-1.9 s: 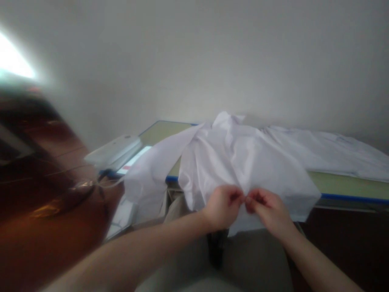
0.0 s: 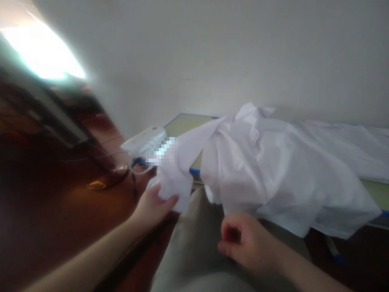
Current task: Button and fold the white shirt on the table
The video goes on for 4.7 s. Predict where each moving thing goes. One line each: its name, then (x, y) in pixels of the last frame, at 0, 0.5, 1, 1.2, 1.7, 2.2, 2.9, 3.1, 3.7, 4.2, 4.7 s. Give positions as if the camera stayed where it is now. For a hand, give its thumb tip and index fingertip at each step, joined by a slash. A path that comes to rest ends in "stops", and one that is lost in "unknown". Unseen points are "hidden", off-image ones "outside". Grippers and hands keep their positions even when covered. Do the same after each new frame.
white long-sleeved shirt: (266, 169) (271, 157) (267, 158) (266, 159) stops
left hand: (179, 196)/(175, 191) (251, 210)/(246, 198) (249, 225)/(250, 193) (246, 201)/(247, 192) (247, 175)/(244, 176) (244, 186)/(250, 184) (258, 198)/(252, 186) (255, 195)/(250, 185) (254, 194)/(249, 193) (253, 192)/(253, 190) (252, 198)/(254, 194)
right hand: (223, 248)/(228, 245) (237, 212)/(241, 191) (249, 207)/(245, 204) (249, 198)/(241, 193) (256, 191)/(255, 179) (269, 185)/(264, 187) (252, 197)/(250, 195) (256, 193)/(254, 192) (258, 191)/(256, 189) (258, 195)/(253, 190) (257, 198)/(252, 195)

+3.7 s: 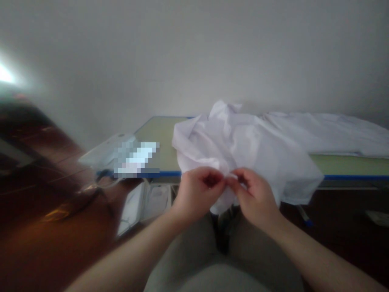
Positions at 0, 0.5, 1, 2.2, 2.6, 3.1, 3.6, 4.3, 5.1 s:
white long-sleeved shirt: (236, 151) (236, 151) (236, 151) (235, 151) (237, 151) (232, 157) (225, 160) (236, 157) (241, 159)
left hand: (226, 183)/(223, 183) (226, 181)/(226, 180) (226, 187)/(227, 183) (223, 190)/(225, 184) (219, 193)/(224, 189) (159, 207)/(158, 209) (179, 232)/(177, 228) (335, 230)/(327, 212) (343, 213)/(328, 198)
right hand: (229, 179)/(228, 179) (230, 183)/(226, 180) (230, 186)/(226, 184) (228, 186)/(228, 190) (230, 193)/(232, 195) (286, 196)/(290, 200) (281, 189)/(287, 196) (336, 200)/(342, 210) (356, 210)/(345, 208)

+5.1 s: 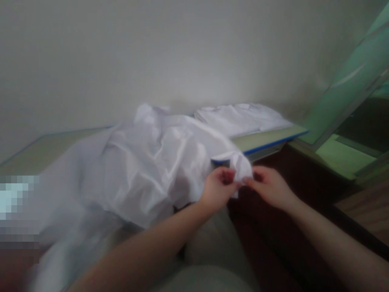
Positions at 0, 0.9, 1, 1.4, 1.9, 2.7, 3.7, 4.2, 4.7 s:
left hand: (242, 184)/(234, 176) (234, 174)/(233, 169) (233, 174)/(231, 170) (240, 181)/(234, 174) (237, 180)/(233, 175) (236, 185)/(239, 182) (235, 196)/(234, 192) (238, 200)/(239, 195) (233, 194)/(233, 194)
right hand: (245, 179)/(242, 180) (253, 177)/(246, 176) (252, 177)/(248, 177) (246, 181)/(242, 179) (238, 179)/(236, 181) (242, 182)/(238, 182) (239, 195)/(234, 197) (238, 200)/(238, 199) (233, 199)/(233, 201)

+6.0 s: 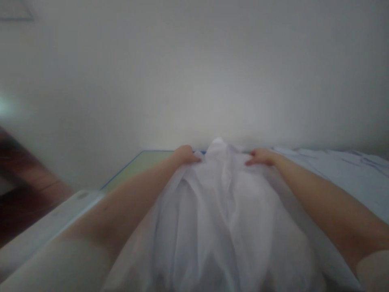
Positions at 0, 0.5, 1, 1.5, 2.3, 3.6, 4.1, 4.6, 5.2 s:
white long-sleeved shirt: (225, 219) (229, 221) (228, 235) (240, 220) (232, 252) (253, 252) (252, 271) (258, 271) (259, 276)
left hand: (200, 161)/(192, 157) (172, 145)/(171, 144) (167, 140)/(166, 140) (147, 126)/(160, 125) (196, 214)/(200, 201) unknown
right hand: (247, 165)/(248, 162) (268, 167)/(264, 165) (274, 180)/(273, 179) unknown

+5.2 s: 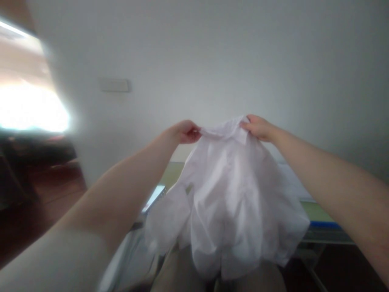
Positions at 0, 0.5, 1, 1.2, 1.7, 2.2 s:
left hand: (200, 132)/(202, 127) (207, 142)/(211, 133) (221, 142)/(229, 134) (220, 142)/(224, 145) (209, 145)/(209, 138) (208, 139)/(207, 131)
right hand: (238, 127)/(239, 125) (241, 123)/(242, 121) (247, 117)/(248, 115) (248, 119)/(249, 117) (250, 143)/(239, 132) (246, 137)/(248, 131)

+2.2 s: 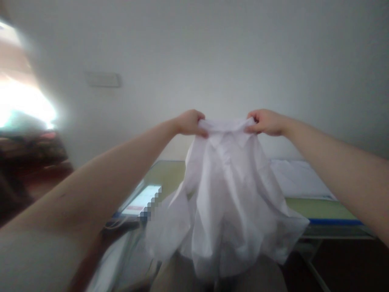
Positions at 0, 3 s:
white long-sleeved shirt: (228, 199) (204, 201)
left hand: (205, 137)/(204, 128) (207, 118)/(232, 106)
right hand: (246, 134)/(248, 128) (226, 122)/(217, 114)

